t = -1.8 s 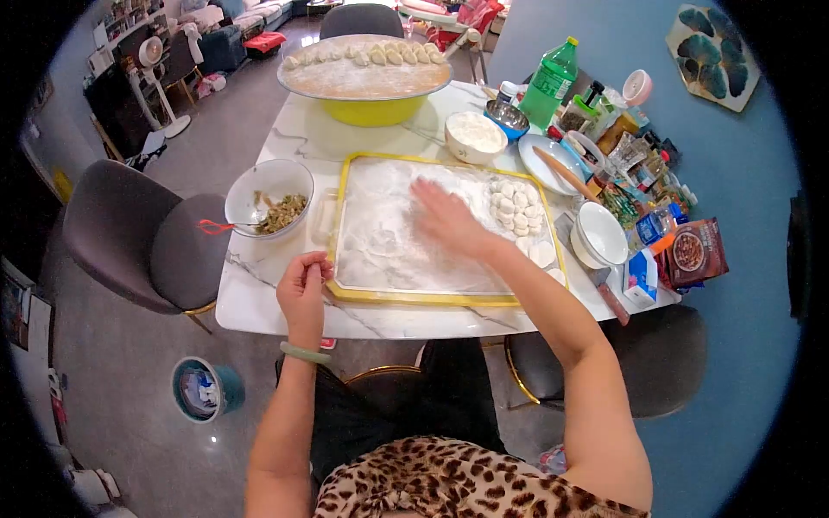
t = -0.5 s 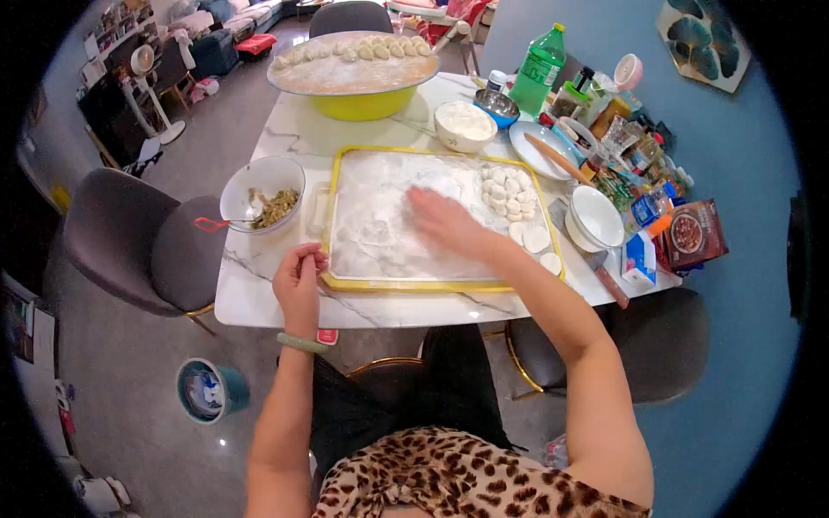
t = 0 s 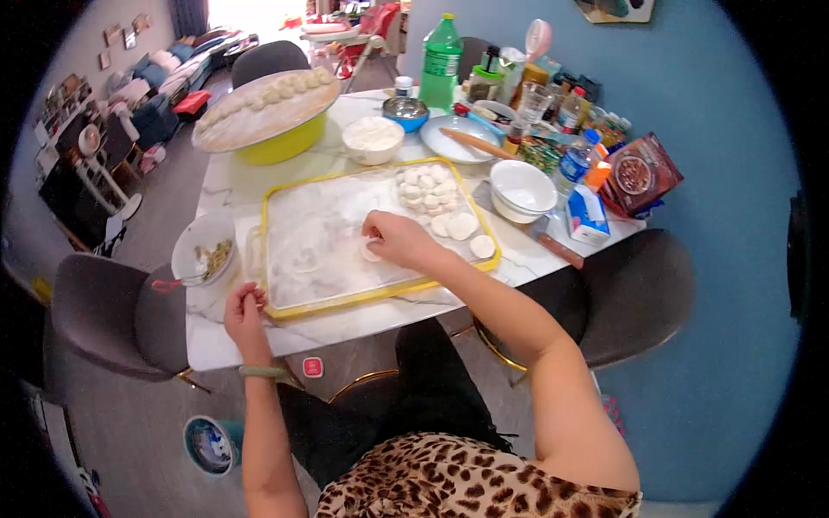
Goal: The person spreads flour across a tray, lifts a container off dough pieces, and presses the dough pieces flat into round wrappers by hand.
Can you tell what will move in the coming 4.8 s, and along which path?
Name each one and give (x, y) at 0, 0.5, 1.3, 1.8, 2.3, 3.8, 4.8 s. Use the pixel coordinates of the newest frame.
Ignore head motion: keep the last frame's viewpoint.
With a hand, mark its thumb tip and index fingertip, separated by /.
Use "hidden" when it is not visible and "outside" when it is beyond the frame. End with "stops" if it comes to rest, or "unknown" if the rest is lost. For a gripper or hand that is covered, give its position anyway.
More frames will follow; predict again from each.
white dough piece: (370, 250) (443, 218) (443, 218) (443, 218) (443, 218) (443, 218) hidden
white dough piece: hidden hidden (408, 191) (380, 243) hidden hidden (449, 232)
right hand: (363, 222)/(362, 215) (455, 165)/(451, 157) (399, 177)/(393, 169) (368, 226)/(364, 221) (337, 246)/(331, 209) (261, 259)/(253, 221) (441, 181)/(441, 173)

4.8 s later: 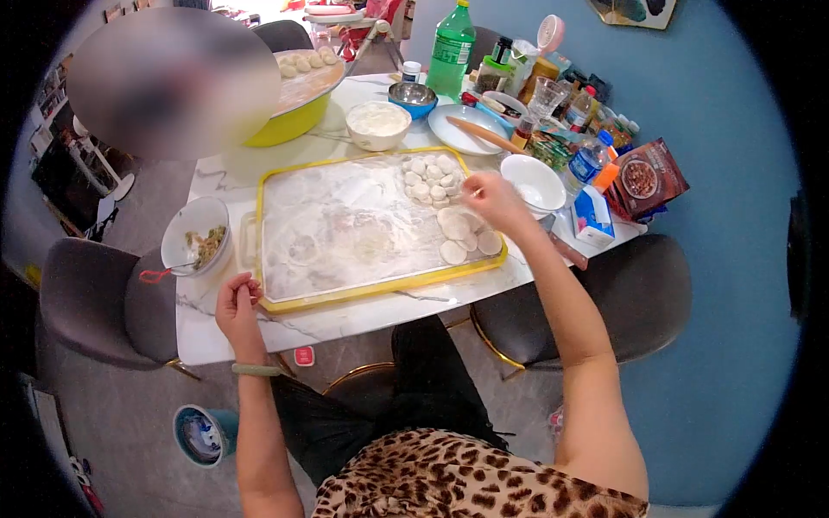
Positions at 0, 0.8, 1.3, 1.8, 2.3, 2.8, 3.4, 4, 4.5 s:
white dough piece: hidden (399, 191) (360, 205) (363, 206) (366, 207) (365, 216) (363, 225) (470, 226) (470, 226)
right hand: (451, 174)/(450, 166) (388, 180)/(383, 169) (342, 168)/(343, 151) (317, 187)/(312, 157) (349, 181)/(351, 174) (314, 219)/(307, 183) (345, 198)/(344, 190) (471, 179)/(469, 172) (435, 143)/(431, 136)

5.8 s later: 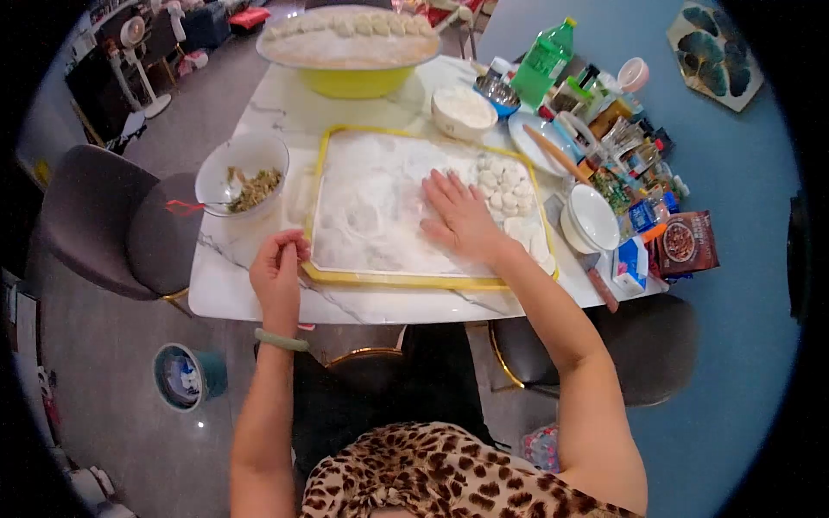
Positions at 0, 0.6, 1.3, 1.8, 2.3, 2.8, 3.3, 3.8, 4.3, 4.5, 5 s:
white dough piece: hidden (464, 220) (449, 239) (437, 252) (509, 249) (509, 249) hidden hidden hidden hidden hidden
white dough piece: hidden hidden hidden hidden hidden (523, 198) (465, 220) (466, 223) (468, 227) (451, 238) (448, 243)
right hand: (420, 200)/(422, 160) (458, 190)/(463, 182) (399, 223)/(400, 180) (443, 227)/(445, 216) (529, 178)/(528, 168) (516, 183)/(515, 171) (455, 194)/(463, 171) (430, 178)/(430, 147) (460, 198)/(463, 187) (453, 178)/(458, 165) (403, 212)/(402, 173)

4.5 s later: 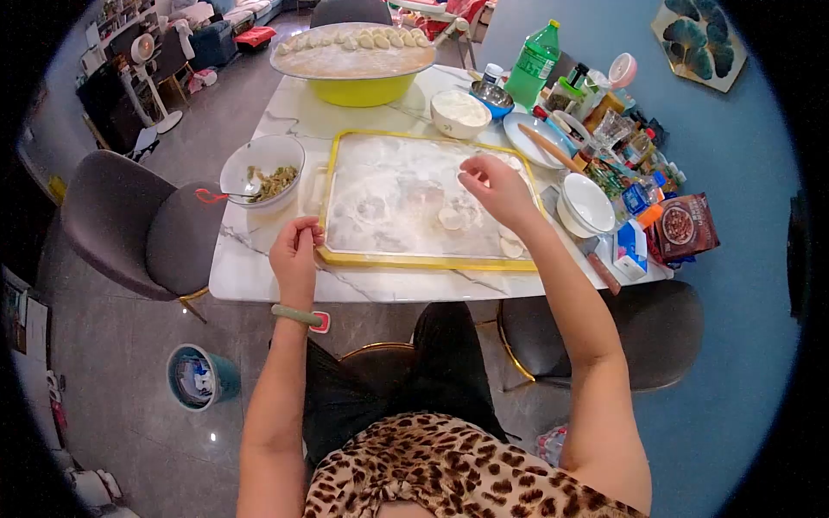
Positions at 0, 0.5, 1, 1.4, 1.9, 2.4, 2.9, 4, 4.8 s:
white dough piece: (451, 218) (449, 223) (447, 228) (512, 222) (512, 222) (512, 222) hidden hidden hidden
white dough piece: hidden hidden hidden hidden hidden (518, 190) (469, 202) (472, 210) (466, 218)
right hand: (449, 163)/(453, 153) (407, 199)/(405, 165) (444, 201)/(444, 193) (497, 165)/(496, 157) (530, 167)/(530, 161) (513, 176)/(514, 167) (460, 171)/(463, 158) (463, 180)/(470, 177) (450, 176)/(448, 154)

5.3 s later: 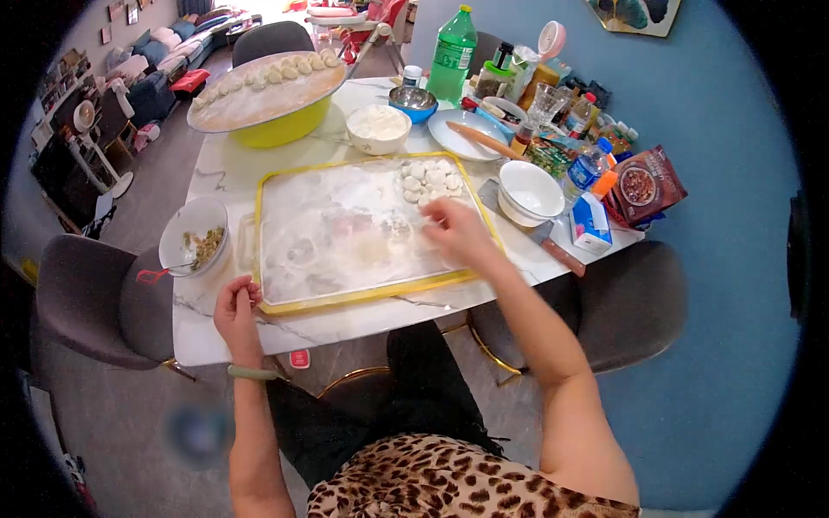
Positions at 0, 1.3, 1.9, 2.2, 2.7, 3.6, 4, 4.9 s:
white dough piece: hidden hidden (405, 219) (395, 223) (397, 225) (401, 228) (384, 229) (384, 233)
right hand: (417, 209)/(418, 198) (366, 202)/(371, 174) (376, 177)/(376, 155) (386, 208)/(380, 199) (370, 230)/(361, 196) (396, 204)/(394, 196) (378, 178)/(378, 168) (369, 211)/(370, 203)

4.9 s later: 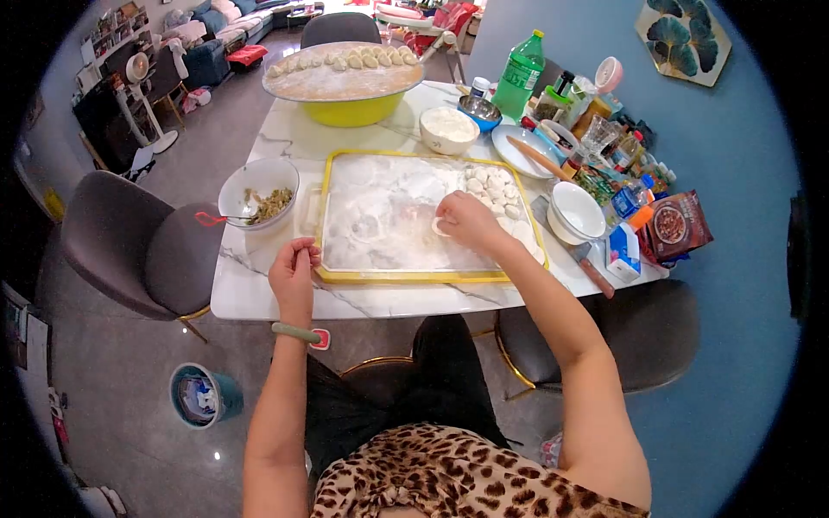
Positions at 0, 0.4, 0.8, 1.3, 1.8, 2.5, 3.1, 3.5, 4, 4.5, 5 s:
white dough piece: (442, 225) (437, 218) (434, 220) (431, 223) (500, 226) hidden hidden hidden hidden hidden hidden
white dough piece: hidden hidden hidden hidden hidden (495, 190) (363, 213) (367, 212) (371, 212) (373, 209) (375, 205)
right hand: (433, 203)/(433, 195) (442, 164)/(443, 150) (410, 201)/(425, 170) (429, 197)/(426, 187) (502, 203)/(500, 191) (486, 182)/(487, 173) (355, 159)/(360, 145) (324, 199)/(329, 165) (365, 188)/(368, 179) (344, 205)/(343, 175) (366, 187)/(365, 171)

